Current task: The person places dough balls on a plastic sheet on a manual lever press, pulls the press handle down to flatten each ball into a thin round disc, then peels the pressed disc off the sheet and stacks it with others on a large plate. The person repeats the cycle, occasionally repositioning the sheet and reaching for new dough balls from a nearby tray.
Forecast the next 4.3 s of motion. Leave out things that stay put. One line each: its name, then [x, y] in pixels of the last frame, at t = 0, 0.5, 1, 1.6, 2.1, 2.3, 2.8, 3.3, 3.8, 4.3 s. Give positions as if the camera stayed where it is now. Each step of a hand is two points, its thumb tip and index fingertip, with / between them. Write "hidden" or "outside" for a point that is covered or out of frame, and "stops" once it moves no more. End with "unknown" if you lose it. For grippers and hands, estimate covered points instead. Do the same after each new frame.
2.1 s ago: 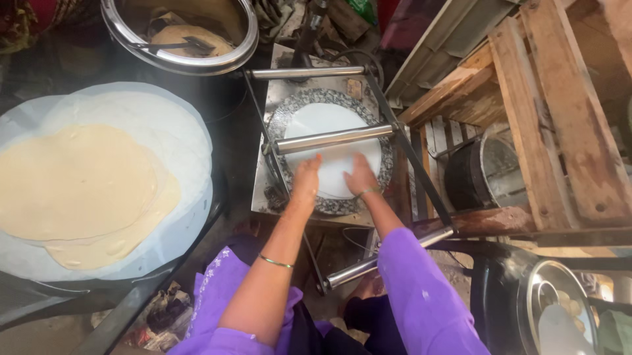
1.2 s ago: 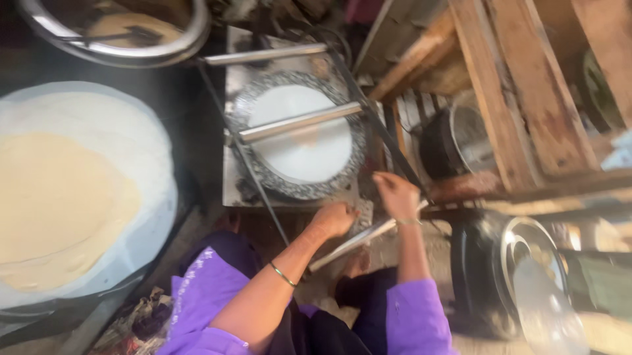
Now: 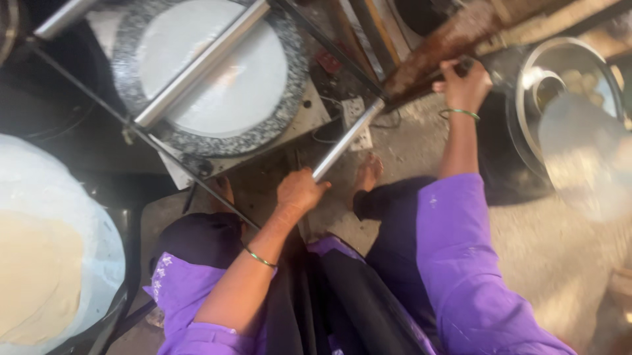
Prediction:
lever with black knob: [462, 68] [443, 91] [438, 98] [447, 85] [440, 83] [438, 86] [438, 85] [445, 80] [474, 67] hidden
left hand: [330, 186]/[310, 180] [327, 183]/[307, 177] [332, 179]/[314, 175] [327, 168]/[311, 176] [325, 171]/[309, 177] [321, 172]/[307, 177] [321, 173]/[303, 179] [322, 172]/[305, 178] [327, 173]/[312, 180] [330, 173]/[313, 180]
right hand: [445, 62]/[453, 64] [425, 89]/[429, 89] [420, 92]/[426, 96] [429, 81]/[434, 84] [423, 81]/[428, 83] [422, 82]/[428, 84] [422, 86]/[427, 87] [428, 76]/[435, 80] [460, 53]/[472, 56] [473, 48]/[519, 59]

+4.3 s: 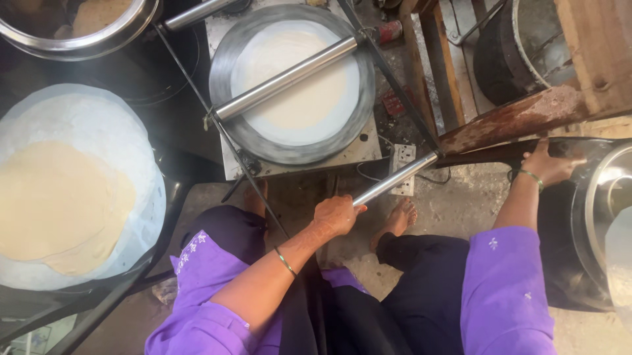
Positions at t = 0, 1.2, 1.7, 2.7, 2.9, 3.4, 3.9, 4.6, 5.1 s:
round translucent plastic sheet: [295, 82] [295, 82] [295, 82] [295, 82] [295, 82] [295, 82] [293, 84] [294, 83] [298, 97]
round translucent plastic sheet: hidden hidden hidden hidden hidden hidden [314, 80] [318, 80] [325, 91]
pale dough piece: [294, 80] [294, 80] [294, 80] [294, 80] [294, 80] [294, 80] [295, 84] [298, 80] [310, 95]
left hand: [366, 208]/[347, 210] [244, 151]/[226, 150] [235, 162]/[228, 159] [242, 150]/[242, 149] [246, 150]/[242, 148] [292, 147]/[285, 133] [325, 132]/[319, 125] [327, 127]/[323, 128] [343, 137]/[331, 129]
right hand: [547, 129]/[597, 153] [377, 153]/[375, 160] [382, 148]/[373, 152] [385, 148]/[376, 152] [385, 148]/[375, 151] [426, 138]/[429, 131] [364, 67]/[370, 79] [358, 71]/[364, 76] [376, 92]/[374, 96]

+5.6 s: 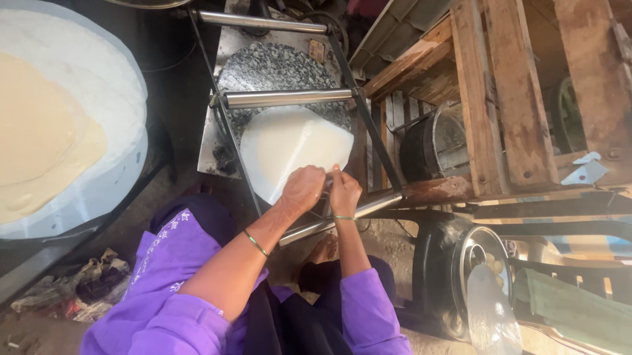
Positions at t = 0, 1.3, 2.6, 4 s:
round translucent plastic sheet: [294, 153] [301, 131] [317, 141] [302, 121]
round translucent plastic sheet: [294, 156] [180, 19] [4, 125] [4, 125]
pale dough piece: [296, 150] outside outside outside
left hand: [322, 179]/[317, 179] [283, 125]/[286, 123] [277, 133]/[264, 128] [299, 172]/[302, 164]
right hand: [335, 167]/[330, 176] outside [349, 168]/[348, 159] [462, 343]/[456, 349]

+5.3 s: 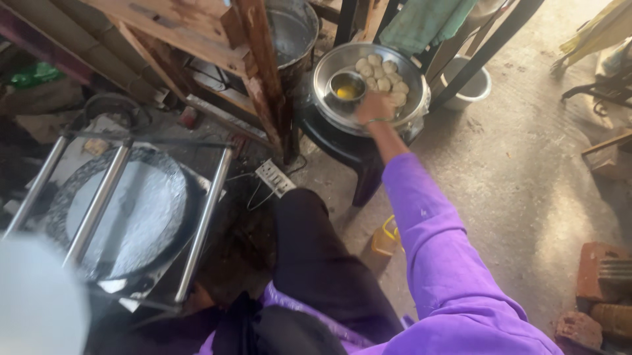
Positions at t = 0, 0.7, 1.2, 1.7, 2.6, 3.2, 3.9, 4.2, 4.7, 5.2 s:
round translucent plastic sheet: hidden hidden outside [21, 260] [57, 246] [77, 234] [53, 247] [40, 254] [50, 245] [148, 203]
pale dough ball: hidden [401, 89] [296, 148] [174, 215] [154, 233] stops
right hand: [360, 105]/[370, 96] [413, 80]/[418, 80] [366, 92]/[358, 94] [185, 212]/[178, 208] [331, 94]/[340, 82] [346, 64]/[355, 68] [142, 212]/[131, 196] [159, 227]/[148, 200] [147, 234]/[139, 221] [178, 184]/[169, 161]

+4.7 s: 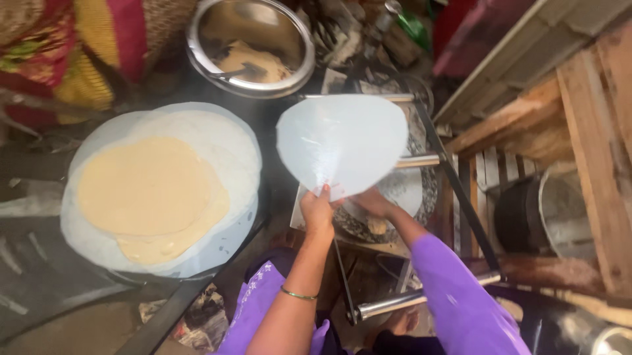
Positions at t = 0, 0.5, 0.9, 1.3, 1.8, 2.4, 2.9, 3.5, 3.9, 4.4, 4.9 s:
round translucent plastic sheet: [342, 145] [408, 213] [401, 202] [372, 166] [324, 143] [324, 144] [332, 148] [334, 147] [334, 147] [409, 209] [415, 221]
pale dough ball: [377, 226] [377, 226] [377, 226] [377, 226] [368, 221] hidden hidden hidden hidden hidden [375, 176]
left hand: [327, 183]/[330, 178] [362, 208]/[364, 209] [355, 201]/[358, 205] [332, 188]/[337, 190] [312, 180]/[317, 176] [313, 184]/[318, 178] [319, 183]/[323, 177] [321, 181]/[326, 174] [321, 181]/[327, 175] [373, 201]/[378, 211] [361, 187]/[349, 185]
right hand: [346, 194]/[348, 175] [422, 222]/[436, 201] [396, 226]/[406, 203] [385, 229]/[378, 215] [362, 221]/[370, 212] [356, 185]/[383, 164] [351, 178]/[371, 162] [352, 180]/[370, 162] [348, 183]/[369, 162] [459, 259]/[469, 237] [453, 257]/[448, 250]

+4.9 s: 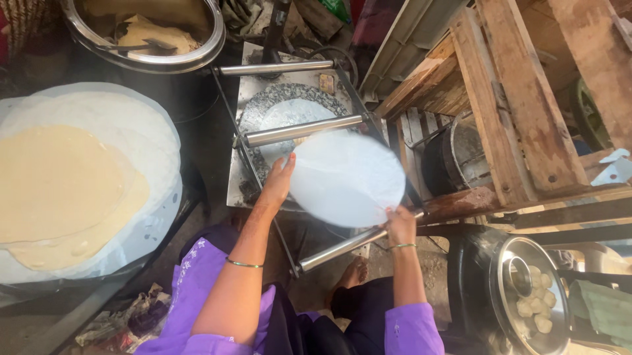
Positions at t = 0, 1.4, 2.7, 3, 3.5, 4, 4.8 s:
steel roller press frame: [304, 129] [304, 129] [317, 135] [315, 136] stops
lever with black knob: hidden hidden [453, 226] [443, 235] [429, 233] [438, 244] [430, 230]
round translucent plastic sheet: [348, 178] [304, 140] stops
left hand: [292, 155]/[283, 157] [342, 215]/[325, 220] [329, 262]/[315, 252] [326, 259]/[313, 249] [327, 257]/[314, 247] [335, 254]/[318, 247] [332, 250]/[315, 249]
right hand: [388, 208]/[384, 203] [374, 187]/[379, 181] [442, 216]/[446, 221] [432, 228]/[436, 229] [418, 229]/[421, 230] [428, 234]/[433, 237] [418, 224]/[424, 227]

